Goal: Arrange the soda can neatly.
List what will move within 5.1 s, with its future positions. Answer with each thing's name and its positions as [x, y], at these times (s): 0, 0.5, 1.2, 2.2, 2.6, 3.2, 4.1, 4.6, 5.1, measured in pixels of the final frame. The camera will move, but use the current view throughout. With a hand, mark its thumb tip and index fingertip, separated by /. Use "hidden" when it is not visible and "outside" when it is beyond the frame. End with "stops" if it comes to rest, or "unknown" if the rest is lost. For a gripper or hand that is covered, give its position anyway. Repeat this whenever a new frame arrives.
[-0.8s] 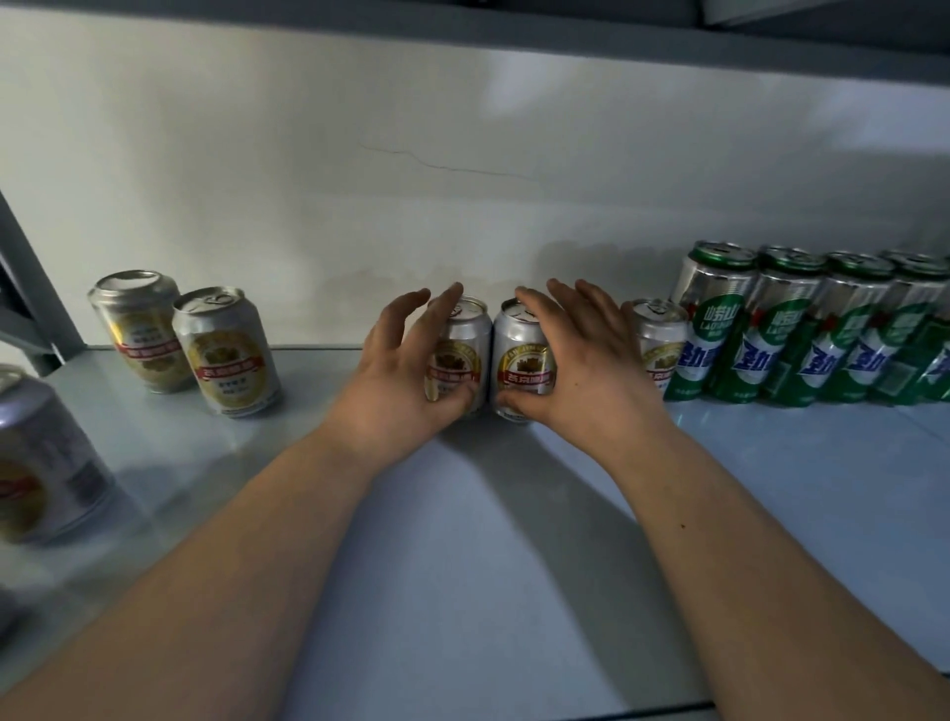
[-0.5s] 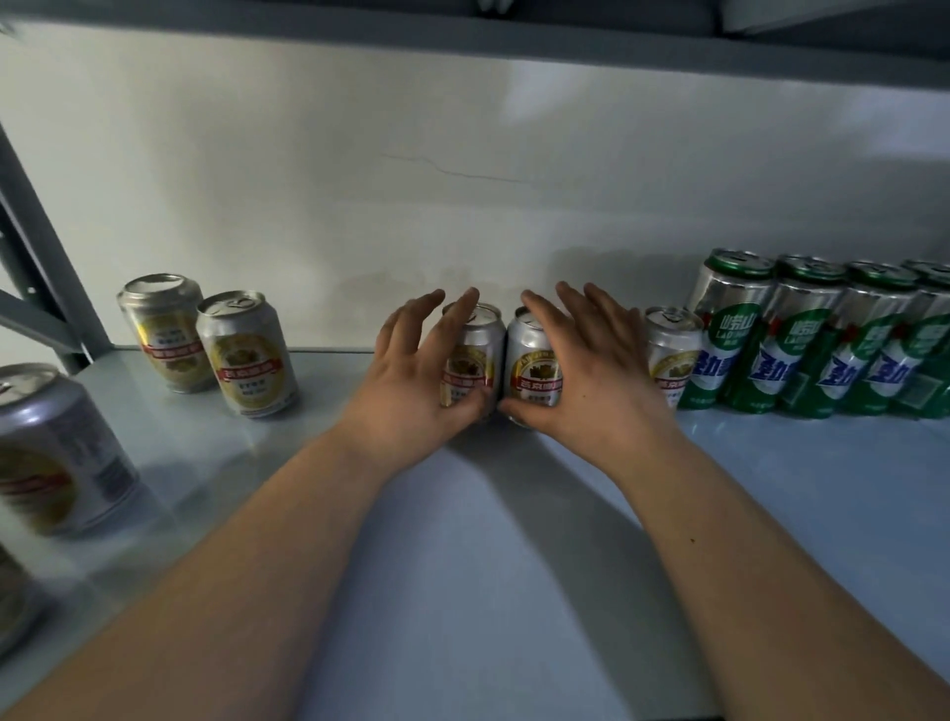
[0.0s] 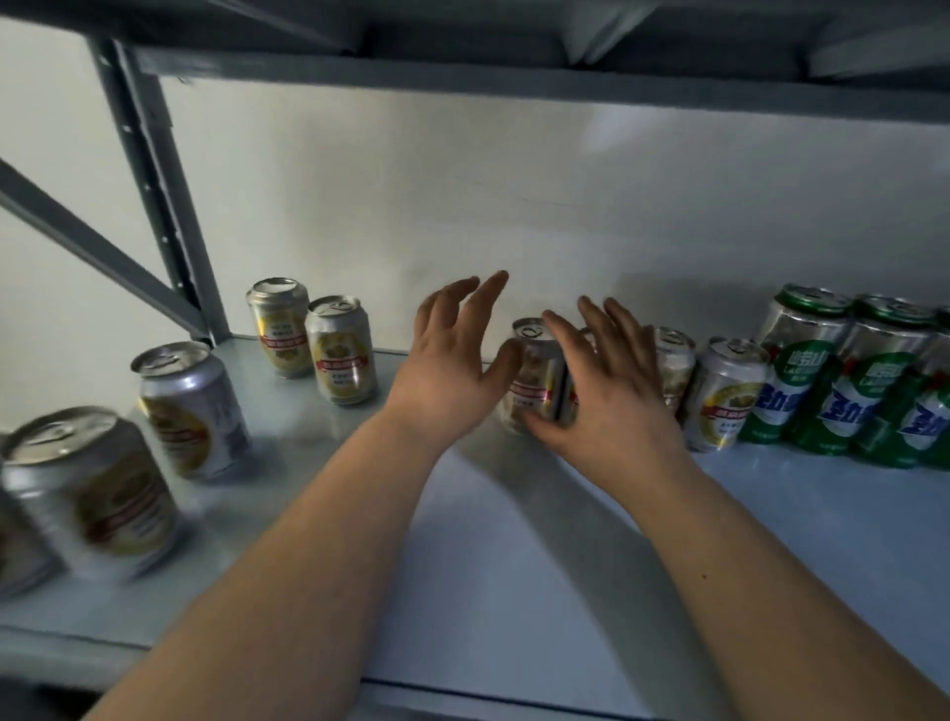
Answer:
silver can with gold and red label: [282, 327] [282, 327] [349, 350] [391, 376] [398, 392] [392, 366] stops
silver can with gold and red label: [341, 351] [341, 351] [418, 367] [462, 376] [465, 378] [462, 375] [453, 369] stops
silver can with gold and red label: [192, 412] [192, 412] [192, 412] [192, 412] [192, 412] [192, 412] [188, 428] [242, 401] [300, 374]
silver can with gold and red label: [93, 494] [93, 494] [93, 494] [93, 494] [93, 494] [93, 494] [84, 528] [114, 437] [240, 371]
left hand: [514, 343]/[498, 276] [262, 301]/[262, 256] [352, 336]/[368, 296] [391, 373]/[406, 318] [394, 414]/[350, 366] [408, 388]/[378, 359] [106, 497]/[88, 414] [145, 418]/[153, 354] [246, 362]/[271, 319]
right hand: [519, 405]/[550, 315] [323, 349]/[322, 277] [407, 357]/[404, 313] [457, 367]/[456, 322] [463, 360]/[460, 321] [460, 365]/[457, 323] [182, 409]/[141, 336] [233, 383]/[205, 347] [298, 362]/[276, 323]

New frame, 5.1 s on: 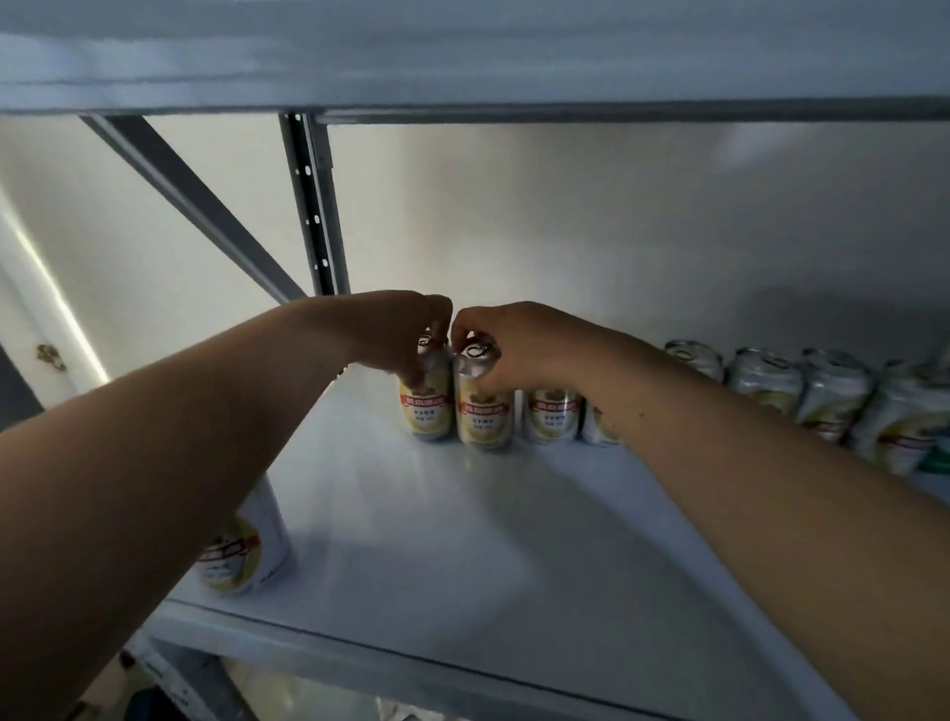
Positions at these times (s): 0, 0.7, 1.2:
silver can with gold and red label: [242, 541] [254, 512] [363, 393]
left hand: [417, 381]/[437, 341] [253, 542]/[300, 452] [357, 412]/[341, 350]
right hand: [475, 383]/[453, 347] [429, 412]/[418, 373] [418, 506]/[413, 480]

